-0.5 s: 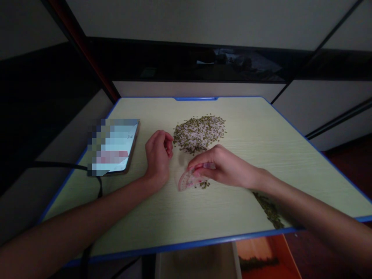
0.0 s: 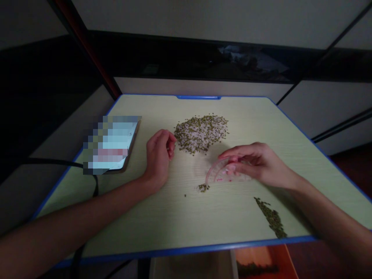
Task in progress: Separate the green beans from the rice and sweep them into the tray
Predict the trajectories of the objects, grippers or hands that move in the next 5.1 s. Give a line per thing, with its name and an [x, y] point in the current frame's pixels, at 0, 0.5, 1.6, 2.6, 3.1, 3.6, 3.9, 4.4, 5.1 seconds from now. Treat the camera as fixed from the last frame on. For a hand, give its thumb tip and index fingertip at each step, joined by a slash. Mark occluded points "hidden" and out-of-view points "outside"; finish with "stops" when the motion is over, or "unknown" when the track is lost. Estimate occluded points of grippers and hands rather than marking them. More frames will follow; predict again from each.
clear pink plastic protractor: [227, 171] [228, 170] [230, 173] [240, 164] [223, 168] [221, 173] [223, 175] stops
left hand: [171, 134]/[174, 142] [175, 138]/[178, 144] [176, 137]/[179, 145] [177, 137]/[180, 145] stops
right hand: [225, 169]/[216, 163] [226, 168]/[219, 167] [227, 170]/[227, 167] [240, 157]/[252, 158] [230, 167]/[217, 165] [230, 172]/[214, 173] [233, 174]/[218, 177] [235, 181]/[219, 183] [233, 176]/[216, 177]

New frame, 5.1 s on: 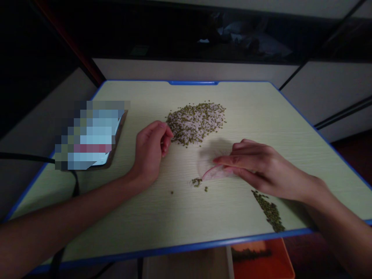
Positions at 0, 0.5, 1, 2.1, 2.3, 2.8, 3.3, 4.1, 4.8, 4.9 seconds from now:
clear pink plastic protractor: [220, 171] [219, 172] [217, 178] [222, 171] [220, 170] [218, 170] [221, 170] [219, 173] [216, 176] [215, 177]
right hand: [229, 170]/[210, 171] [227, 171]/[209, 173] [227, 178]/[211, 178] [228, 168]/[211, 168] [225, 167]/[208, 167] [224, 167]/[207, 164] [226, 167]/[209, 165] [225, 169]/[208, 168] [222, 173]/[206, 173] [221, 174]/[204, 173]

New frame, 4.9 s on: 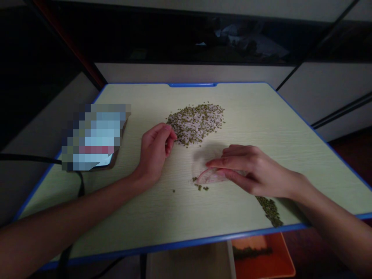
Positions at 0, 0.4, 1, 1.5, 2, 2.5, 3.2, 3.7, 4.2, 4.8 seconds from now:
clear pink plastic protractor: [215, 175] [212, 179] [212, 189] [216, 194] [221, 201] [222, 199] [218, 169] [210, 170] [218, 176] [218, 177]
small cluster of green beans: [201, 186] [201, 188] [207, 199] [213, 203] [218, 210] [220, 213] stops
right hand: [221, 172]/[205, 172] [219, 177]/[204, 178] [222, 187]/[208, 196] [227, 190]/[214, 201] [232, 197]/[221, 211] [233, 199]/[219, 206] [223, 165]/[207, 166] [216, 167]/[201, 164] [225, 174]/[210, 182] [224, 175]/[209, 183]

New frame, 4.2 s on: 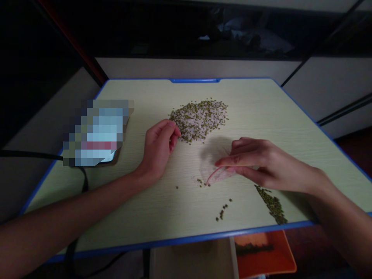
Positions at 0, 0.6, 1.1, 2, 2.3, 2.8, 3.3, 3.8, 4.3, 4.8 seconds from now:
clear pink plastic protractor: [222, 173] [222, 174] [219, 179] [216, 170] [217, 176] [221, 174] [219, 175] [219, 180] [219, 179] [217, 174]
right hand: [229, 171]/[214, 179] [229, 172]/[213, 180] [227, 177]/[210, 179] [222, 166]/[206, 163] [226, 171]/[208, 170] [229, 170]/[213, 169] [226, 171]/[210, 170] [226, 176]/[209, 181] [224, 174]/[209, 172] [224, 169]/[208, 165]

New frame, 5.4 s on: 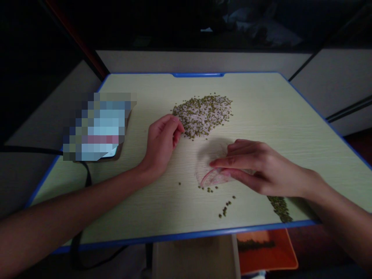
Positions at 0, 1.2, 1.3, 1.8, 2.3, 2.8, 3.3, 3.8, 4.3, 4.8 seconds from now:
clear pink plastic protractor: [217, 176] [225, 213] [205, 221] [180, 207] [207, 198] [222, 196] [240, 193] [257, 191] [271, 190] [277, 188]
sorted pile of green beans: [280, 207] [280, 207] [280, 207] [280, 207] [280, 207] [280, 207] [280, 207] [281, 205] [283, 203] [287, 202]
right hand: [225, 172]/[207, 171] [233, 208]/[245, 223] [211, 219]/[221, 238] [184, 200]/[188, 219] [216, 196]/[220, 213] [234, 192]/[237, 206] [252, 190]/[254, 201] [270, 186]/[271, 196] [283, 184]/[286, 194] [286, 184]/[293, 193]

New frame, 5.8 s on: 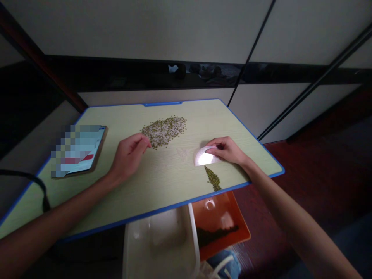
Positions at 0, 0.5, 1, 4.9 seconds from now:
clear pink plastic protractor: [206, 157] [207, 163] [208, 166] [225, 180]
sorted pile of green beans: [213, 179] [215, 179] [214, 180] [218, 186]
right hand: [207, 151]/[205, 151] [206, 158]/[204, 155] [207, 161]/[205, 158] [234, 178]/[237, 180]

